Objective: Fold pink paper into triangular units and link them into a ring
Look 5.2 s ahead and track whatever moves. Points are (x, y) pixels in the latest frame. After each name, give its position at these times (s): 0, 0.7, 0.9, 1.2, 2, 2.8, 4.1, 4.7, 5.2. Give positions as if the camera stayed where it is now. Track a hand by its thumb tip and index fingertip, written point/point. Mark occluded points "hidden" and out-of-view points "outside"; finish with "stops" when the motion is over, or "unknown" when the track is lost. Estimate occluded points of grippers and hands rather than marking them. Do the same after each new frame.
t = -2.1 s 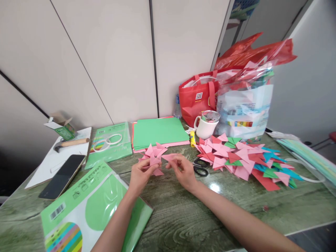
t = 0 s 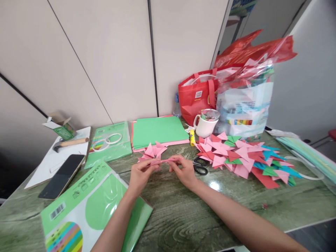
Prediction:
pink origami ring: (156, 164) (156, 163) (156, 163) (156, 162) (157, 163) (159, 175) (158, 179) stops
pink folded paper triangle: (171, 160) (170, 161) (170, 161) (169, 162) (169, 163) (167, 158) (163, 162) (161, 162) (159, 160)
right hand: (169, 162)/(169, 162) (169, 162)/(168, 163) (169, 163)/(168, 163) (169, 163)/(168, 163) (168, 164)/(167, 164) (171, 162)/(171, 167) (168, 163)/(170, 172) (170, 160)/(165, 152) (167, 162)/(161, 155)

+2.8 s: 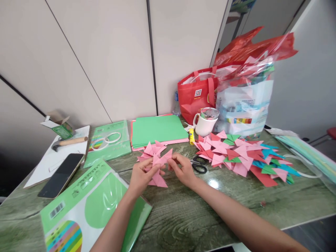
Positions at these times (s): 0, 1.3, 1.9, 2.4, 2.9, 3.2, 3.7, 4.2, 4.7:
pink folded paper triangle: (166, 157) (162, 160) (159, 161) (158, 159) hidden hidden hidden hidden hidden
pink folded paper triangle: hidden hidden hidden (163, 152) (167, 146) (166, 150) (168, 151) (169, 156) (172, 153)
left hand: (161, 166)/(163, 163) (158, 163)/(162, 167) (158, 164)/(156, 164) (158, 165)/(155, 161) (155, 161)/(152, 164) (153, 159)/(151, 161) (155, 162)/(157, 159) (155, 161)/(157, 163) (157, 163)/(159, 165)
right hand: (169, 161)/(170, 166) (167, 162)/(169, 171) (169, 159)/(164, 151) (166, 161)/(160, 154) (171, 153)/(172, 152) (171, 153)/(171, 152) (172, 155)/(173, 153) (168, 158)/(170, 154) (170, 157)/(174, 149)

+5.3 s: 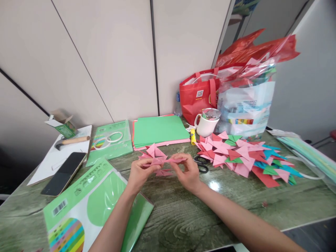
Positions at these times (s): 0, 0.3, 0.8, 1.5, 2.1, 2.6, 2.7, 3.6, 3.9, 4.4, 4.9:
pink origami ring: (160, 167) (160, 167) (160, 167) (160, 174) (160, 178) (160, 178) (160, 179) (160, 177) (151, 170) (150, 171) (155, 176)
pink folded paper triangle: (176, 160) (174, 161) (174, 162) (173, 160) (170, 159) (169, 161) (170, 160) (168, 159) (154, 149) (154, 152) hidden
pink folded paper triangle: hidden hidden hidden hidden hidden hidden hidden hidden (160, 161) (167, 159) (172, 154)
left hand: (161, 166)/(162, 164) (161, 166)/(162, 164) (161, 166)/(161, 164) (163, 166)/(163, 162) (163, 165)/(165, 165) (165, 167)/(166, 169) (165, 167)/(167, 168) (161, 163)/(164, 164) (149, 155)/(152, 156) (150, 157)/(151, 156) (156, 160)/(154, 164)
right hand: (173, 163)/(175, 160) (173, 164)/(174, 160) (172, 164)/(174, 162) (171, 160)/(172, 156) (171, 158)/(171, 163) (169, 160)/(174, 168) (170, 160)/(175, 168) (173, 156)/(171, 164) (168, 166)/(161, 162) (168, 163)/(166, 164) (172, 155)/(172, 153)

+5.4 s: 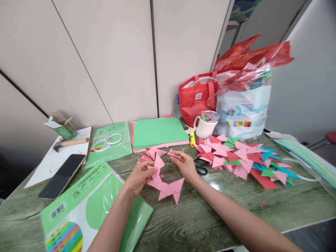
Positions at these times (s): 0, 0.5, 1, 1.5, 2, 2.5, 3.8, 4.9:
pink origami ring: (161, 183) (160, 186) (158, 183) (159, 173) (159, 166) (160, 166) (161, 167) (164, 174)
pink folded paper triangle: (172, 153) (177, 152) (173, 158) (173, 157) (173, 162) stops
left hand: (161, 169)/(157, 165) (160, 166)/(159, 168) (159, 165)/(160, 168) (158, 163)/(159, 162) (159, 166)/(161, 164) (159, 166)/(160, 164) (162, 169)/(166, 167) (165, 169)/(165, 174)
right hand: (171, 157)/(170, 153) (174, 154)/(173, 155) (171, 157)/(169, 154) (170, 158)/(170, 159) (174, 163)/(172, 164) (173, 164)/(170, 164) (172, 165)/(169, 165) (172, 164)/(176, 169)

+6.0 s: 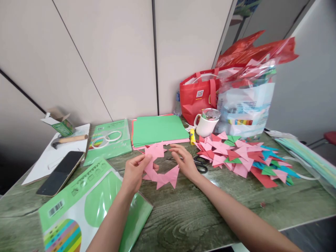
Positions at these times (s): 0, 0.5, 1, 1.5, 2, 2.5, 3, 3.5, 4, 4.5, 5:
pink origami ring: (159, 172) (159, 172) (162, 181) (159, 172) (159, 171) (161, 168) (159, 164) (158, 163) stops
pink folded paper triangle: (159, 150) (155, 151) (160, 162) hidden hidden hidden hidden hidden hidden hidden hidden
pink folded paper triangle: (162, 150) (162, 150) (168, 151) (177, 144) (175, 147) (174, 150) (172, 157) (172, 160) stops
left hand: (153, 157)/(156, 157) (154, 160)/(154, 157) (161, 165)/(162, 174) (154, 157)/(157, 161) (155, 159)/(160, 162) (160, 163)/(161, 165) (158, 163)/(161, 162) (157, 162)/(159, 159) stops
right hand: (174, 154)/(168, 152) (164, 162)/(160, 156) (169, 155)/(171, 155) (177, 151)/(178, 148) (177, 151)/(180, 147) (179, 151)/(180, 147) (177, 161)/(174, 160) (177, 162)/(174, 162) (177, 163)/(174, 164) stops

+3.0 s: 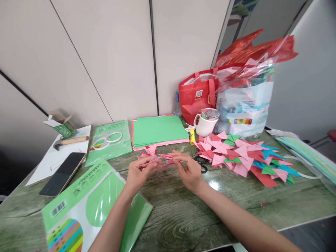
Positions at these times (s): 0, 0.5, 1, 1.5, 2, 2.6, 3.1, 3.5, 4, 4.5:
pink origami ring: (159, 164) (158, 163) (158, 162) (158, 161) (158, 161) (158, 161) (159, 161) (160, 162) (163, 167) (164, 171)
left hand: (158, 163)/(161, 162) (156, 163)/(159, 159) (156, 162)/(159, 158) (155, 162)/(157, 159) (156, 162)/(157, 158) (156, 161)/(158, 157) (156, 161)/(158, 158) (157, 163)/(161, 160) (162, 166)/(165, 168) (162, 166)/(165, 171)
right hand: (176, 161)/(173, 160) (176, 162)/(173, 162) (176, 163)/(173, 163) (175, 164)/(172, 166) (175, 164)/(171, 165) (174, 164)/(170, 166) (175, 164)/(170, 167) (175, 162)/(172, 161) (172, 162)/(171, 153) (171, 160)/(174, 163)

